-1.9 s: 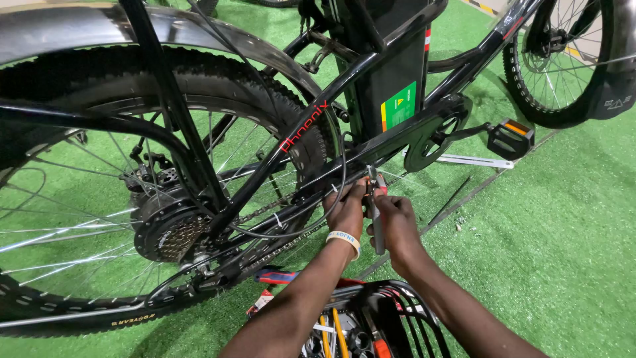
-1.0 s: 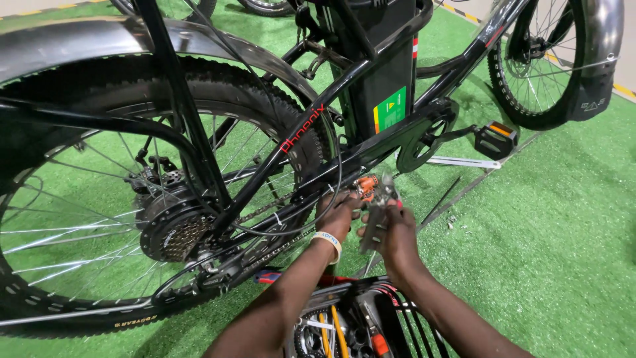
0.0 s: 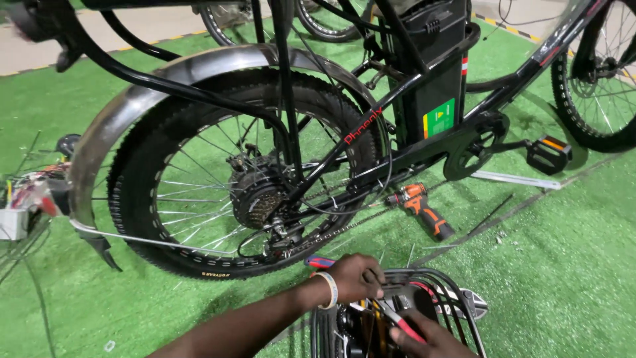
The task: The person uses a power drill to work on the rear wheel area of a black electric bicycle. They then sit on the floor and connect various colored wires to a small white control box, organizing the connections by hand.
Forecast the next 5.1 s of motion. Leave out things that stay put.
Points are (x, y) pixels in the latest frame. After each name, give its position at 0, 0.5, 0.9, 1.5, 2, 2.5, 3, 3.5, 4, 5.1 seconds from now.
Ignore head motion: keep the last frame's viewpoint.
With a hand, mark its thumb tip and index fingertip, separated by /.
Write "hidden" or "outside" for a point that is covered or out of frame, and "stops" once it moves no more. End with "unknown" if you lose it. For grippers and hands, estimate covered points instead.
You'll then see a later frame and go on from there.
wire stripper pliers with red and grey handles: (395, 316) (252, 264) stops
black wire basket of tools: (393, 320) (328, 267) (334, 278) (335, 288) (341, 292) (336, 296) (329, 296) (326, 303) (328, 322) hidden
left hand: (376, 296)/(379, 285) (277, 234)/(261, 248) (274, 233)/(285, 277) (274, 245)/(281, 257) (245, 222)/(254, 227) (250, 225)/(256, 230) (273, 253)/(268, 256) unknown
right hand: (398, 335)/(394, 321) (370, 244)/(384, 236) (390, 252)/(397, 259) (395, 262)/(403, 273) (392, 258)/(397, 274) (378, 241)/(386, 263) (366, 238)/(373, 250) (364, 256)/(365, 265) (367, 263)/(375, 267) unknown

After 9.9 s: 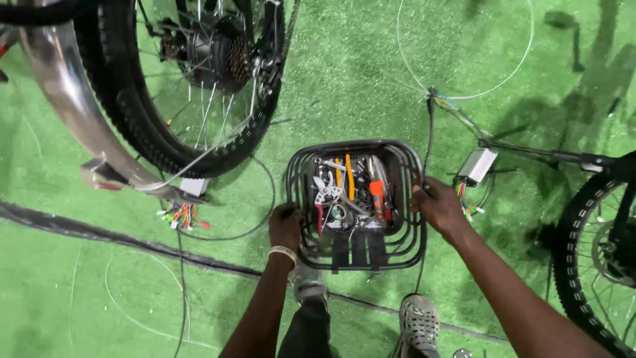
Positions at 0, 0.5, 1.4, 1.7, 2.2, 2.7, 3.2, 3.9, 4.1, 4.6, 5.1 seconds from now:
black wire basket of tools: (356, 204) (355, 224) (389, 164) (386, 158) stops
small white control box with colored wires: (194, 187) (194, 187) (194, 187) (194, 187) (195, 189) (225, 228) (208, 236) (216, 239) stops
black cable with colored wire ends: (248, 232) (248, 232) (248, 232) (248, 232) (258, 245) (299, 228) (313, 253) (294, 292) (292, 294) (283, 290) (250, 278)
left hand: (299, 210)/(297, 204) (295, 245)/(293, 239) (342, 227)/(340, 214) (228, 225)/(223, 220) (199, 212)/(180, 202) (221, 245)/(204, 234) (226, 252)/(201, 244) (235, 266)/(241, 260) (242, 277)/(242, 266) (268, 277)/(267, 271) (265, 258)/(266, 250)
right hand: (414, 189)/(412, 184) (399, 194)/(399, 192) (357, 151)/(380, 134) (245, 231)/(245, 217) (242, 200)/(240, 196) (298, 181)/(292, 166) (260, 213)/(265, 207) (270, 270)/(269, 268) (266, 272)/(268, 273) (278, 283)/(280, 281) (281, 257)/(278, 258)

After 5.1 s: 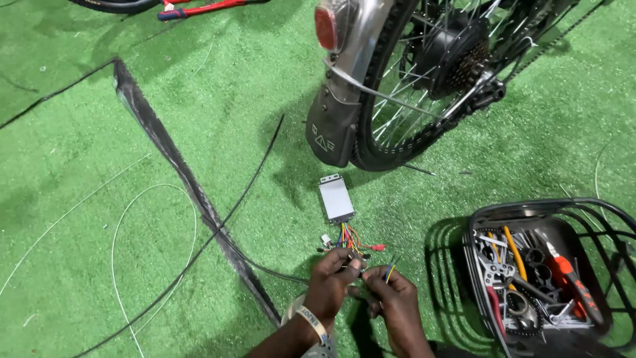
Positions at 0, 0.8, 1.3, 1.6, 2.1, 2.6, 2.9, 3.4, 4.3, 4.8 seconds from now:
small white control box with colored wires: (336, 199) (336, 199) (336, 199) (336, 199) (336, 199) (336, 199) (336, 190) (334, 251) outside hidden
black cable with colored wire ends: (303, 281) (332, 280) (330, 280) (333, 280) (335, 282) (362, 293) (364, 293) (344, 285) outside hidden
left hand: (356, 265)/(360, 257) (351, 250)/(350, 250) (349, 240)/(347, 242) (357, 229)/(356, 232) (361, 234)/(358, 229) (353, 259)/(353, 255) (349, 252)/(352, 242) (337, 223)/(343, 227) (393, 253)/(399, 252) unknown
right hand: (370, 281)/(365, 280) (366, 262)/(361, 266) (365, 263)/(359, 254) (371, 250)/(369, 245) (375, 253)/(373, 247) (392, 250)/(387, 245) (396, 248)/(393, 241) (382, 252)/(381, 251) (470, 287)/(451, 272) unknown

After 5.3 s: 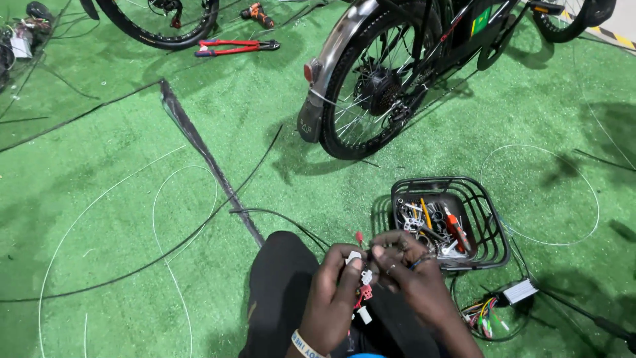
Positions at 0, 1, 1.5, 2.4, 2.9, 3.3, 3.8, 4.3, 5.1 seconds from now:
small white control box with colored wires: (358, 288) outside (329, 345) (343, 337) (341, 333) (317, 334) (307, 310) (304, 308) (319, 313)
black cable with colored wire ends: (298, 227) (296, 250) (295, 252) (294, 249) (295, 247) (285, 245) (274, 237) (271, 239) (277, 237)
left hand: (357, 265)/(366, 258) (359, 333)/(352, 324) (335, 292)/(339, 302) (361, 314)/(358, 300) (355, 304)/(352, 300) (331, 279)/(332, 287) (291, 258)/(303, 250) (306, 272)/(297, 247) (331, 299)/(317, 267)
right hand: (379, 256)/(371, 249) (359, 296)/(357, 280) (360, 319)/(362, 284) (373, 288)/(377, 282) (366, 289)/(370, 279) (354, 292)/(340, 286) (366, 294)/(363, 291) (323, 321)/(323, 292) (351, 290)/(346, 289)

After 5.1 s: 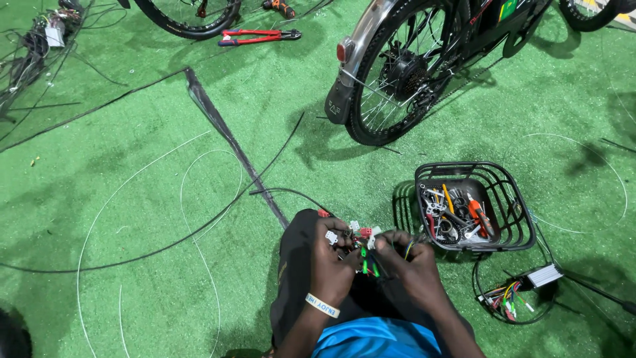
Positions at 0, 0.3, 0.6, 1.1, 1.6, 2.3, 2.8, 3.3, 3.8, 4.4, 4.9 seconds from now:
small white control box with colored wires: (358, 254) (360, 256) (352, 258) (351, 261) (338, 265) (361, 250) (346, 244) (351, 242) (356, 243) (334, 240) (333, 241)
black cable with colored wire ends: (308, 198) (310, 198) (311, 199) (320, 201) (322, 201) (321, 202) (318, 201) (317, 202) (318, 200) (313, 201) (310, 201)
left hand: (359, 258)/(346, 227) (359, 253)/(360, 227) (353, 240)/(350, 229) (338, 244)/(336, 236) (370, 285)/(381, 259) (364, 260)/(370, 260) (352, 257)/(358, 252) (361, 258)/(364, 256) (373, 270)/(372, 262) (342, 244)/(344, 238) (338, 241)/(341, 235)
right hand: (380, 247)/(374, 247) (377, 256)/(360, 244) (358, 264)/(369, 252) (381, 264)/(371, 260) (379, 275)/(367, 270) (375, 271)/(367, 264) (368, 280)/(386, 228) (367, 281)/(374, 232) (376, 290)/(379, 234) (375, 263)/(366, 246) (366, 263)/(361, 255)

